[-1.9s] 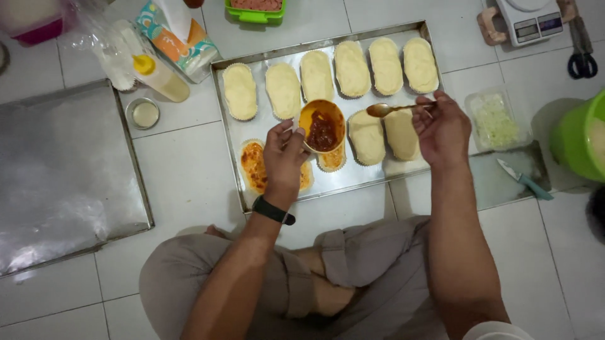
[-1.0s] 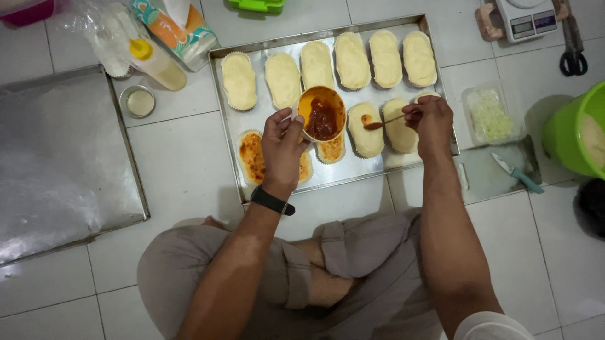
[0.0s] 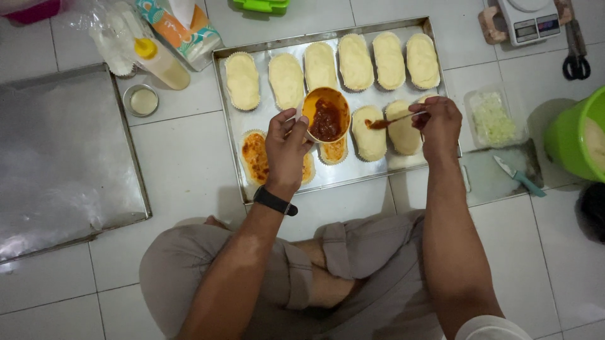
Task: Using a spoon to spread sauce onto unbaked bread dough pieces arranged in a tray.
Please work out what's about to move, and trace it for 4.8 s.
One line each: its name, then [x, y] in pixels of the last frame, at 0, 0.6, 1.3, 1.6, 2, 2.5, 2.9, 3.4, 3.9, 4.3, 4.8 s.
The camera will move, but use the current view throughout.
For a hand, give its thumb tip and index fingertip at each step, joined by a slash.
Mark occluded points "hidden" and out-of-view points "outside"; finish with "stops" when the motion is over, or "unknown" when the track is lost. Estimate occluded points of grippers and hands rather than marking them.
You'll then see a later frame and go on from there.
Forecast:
paper cup of red sauce: [325, 115] [326, 116] [326, 116] [326, 116] [326, 115] [326, 116] [324, 115] [325, 118] [333, 125] [331, 123] [328, 122]
long metal spoon: [399, 118] [407, 102] [405, 100] [396, 105] [398, 103] [405, 104] [397, 114] [405, 113] [365, 122] [365, 112] [398, 113]
left hand: [303, 119]/[296, 112] [304, 119]/[297, 112] [303, 121]/[296, 112] [304, 120]/[296, 112] [303, 119]/[296, 111] [304, 120]/[298, 112] [302, 118]/[295, 111] [305, 120]/[298, 112] [313, 127]/[305, 115] [311, 125]/[304, 115] [308, 124]/[301, 116]
right hand: [431, 105]/[429, 101] [434, 98]/[435, 91] [427, 97]/[427, 90] [420, 97]/[421, 91] [420, 95]/[420, 91] [428, 98]/[428, 91] [422, 103]/[419, 94] [429, 105]/[427, 95] [380, 114]/[377, 109] [404, 106]/[404, 101] [440, 98]/[438, 92]

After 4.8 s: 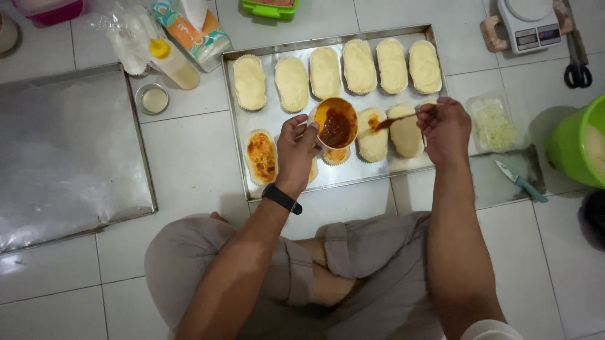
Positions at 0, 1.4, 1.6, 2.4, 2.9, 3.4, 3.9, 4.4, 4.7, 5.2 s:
long metal spoon: [404, 117] [397, 126] [394, 126] [401, 120] [396, 119] [408, 107] [396, 109] [390, 119] [390, 119] [372, 124]
right hand: [444, 102]/[442, 97] [424, 107]/[422, 102] [407, 112]/[406, 108] [423, 105]/[421, 100] [416, 103]/[415, 99] [435, 95]/[437, 92] [419, 99]/[417, 98] [412, 105]/[410, 102] [411, 106]/[408, 103] [393, 111]/[392, 105]

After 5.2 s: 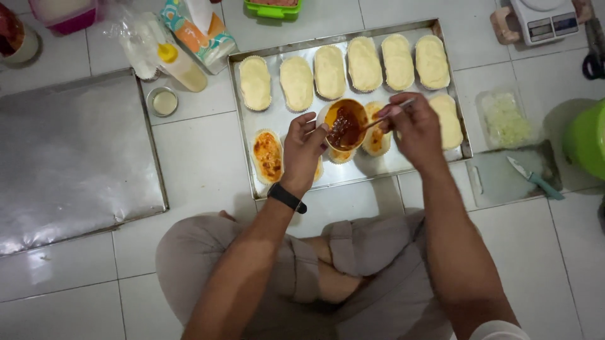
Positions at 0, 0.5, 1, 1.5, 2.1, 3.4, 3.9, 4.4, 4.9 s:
paper cup of red sauce: [344, 125] [343, 123] [335, 119] [336, 119] [336, 118] [332, 122] [318, 136] stops
long metal spoon: [377, 121] [388, 107] [401, 109] [400, 101] [406, 100] [399, 134] [401, 151] [390, 146] [392, 147]
left hand: [324, 127]/[317, 117] [323, 124]/[316, 116] [314, 123]/[308, 114] [315, 122]/[308, 114] [314, 121]/[307, 112] [312, 124]/[306, 117] [300, 139]/[293, 134] stops
right hand: [398, 107]/[397, 101] [421, 102]/[422, 94] [431, 96]/[430, 92] [424, 90]/[423, 87] [424, 92]/[423, 88] [415, 137]/[411, 135] [420, 148]/[415, 147] [407, 150]/[403, 150] [408, 148]/[402, 148]

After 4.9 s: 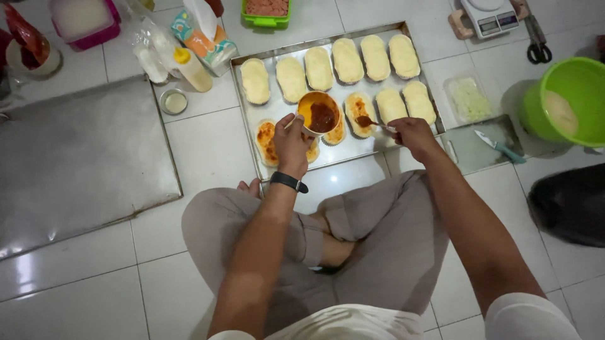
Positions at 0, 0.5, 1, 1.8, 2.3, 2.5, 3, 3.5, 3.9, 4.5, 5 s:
long metal spoon: [380, 125] [378, 129] [378, 129] [386, 117] [379, 116] [374, 118] [374, 110] [373, 110] [375, 108] [353, 117] [354, 115]
left hand: [299, 118]/[293, 115] [300, 117]/[295, 113] [301, 116]/[295, 113] [302, 115]/[298, 113] [304, 114]/[299, 112] [304, 114]/[299, 111] [304, 115]/[299, 112] [305, 115]/[300, 113] [305, 114]/[300, 111] [316, 117]/[307, 111] [313, 116]/[305, 111]
right hand: [394, 124]/[389, 125] [389, 133]/[385, 130] [391, 133]/[390, 127] [397, 126]/[396, 120] [388, 125]/[388, 118] [385, 123]/[385, 117] [385, 117]/[386, 110] [382, 117]/[384, 111] [385, 119]/[385, 111] [366, 125]/[365, 119] [372, 122]/[366, 120]

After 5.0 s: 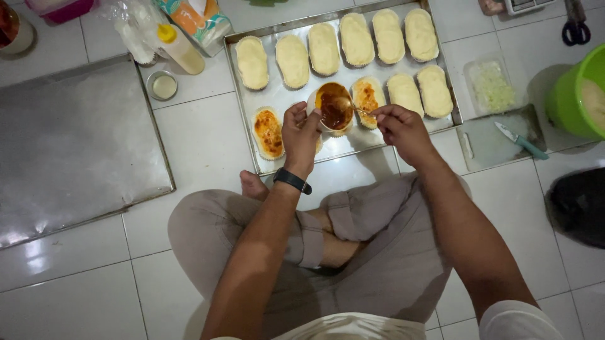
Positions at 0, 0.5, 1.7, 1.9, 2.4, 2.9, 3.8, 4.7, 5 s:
long metal spoon: [361, 110] [404, 93] [387, 96] [381, 96] [381, 95] [387, 97] [392, 107] [395, 116] [373, 105]
right hand: [381, 118]/[374, 115] [417, 106]/[413, 100] [397, 104]/[394, 96] [393, 107]/[389, 99] [389, 102]/[388, 99] [398, 105]/[398, 97] [403, 114]/[402, 105] [407, 124]/[407, 118] [400, 119]/[398, 112]

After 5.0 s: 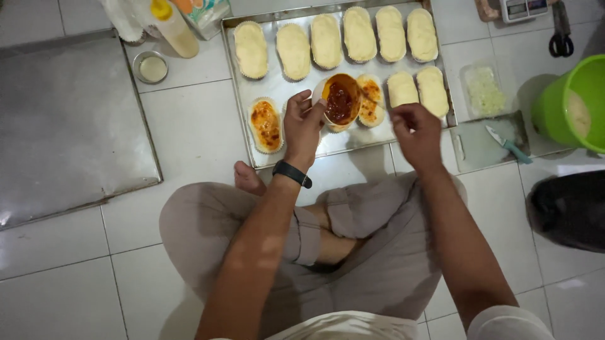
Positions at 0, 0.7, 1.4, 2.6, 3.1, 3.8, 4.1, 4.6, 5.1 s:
long metal spoon: [374, 101] [394, 105] [390, 117] [399, 122] [396, 120] [392, 108] [383, 110] [385, 113] [408, 107]
right hand: [401, 117]/[400, 110] [413, 119]/[407, 111] [403, 130]/[401, 121] [408, 133]/[410, 128] [414, 124]/[414, 127] [402, 114]/[403, 112] [391, 114]/[392, 111] [394, 116]/[397, 112] [423, 116]/[419, 108]

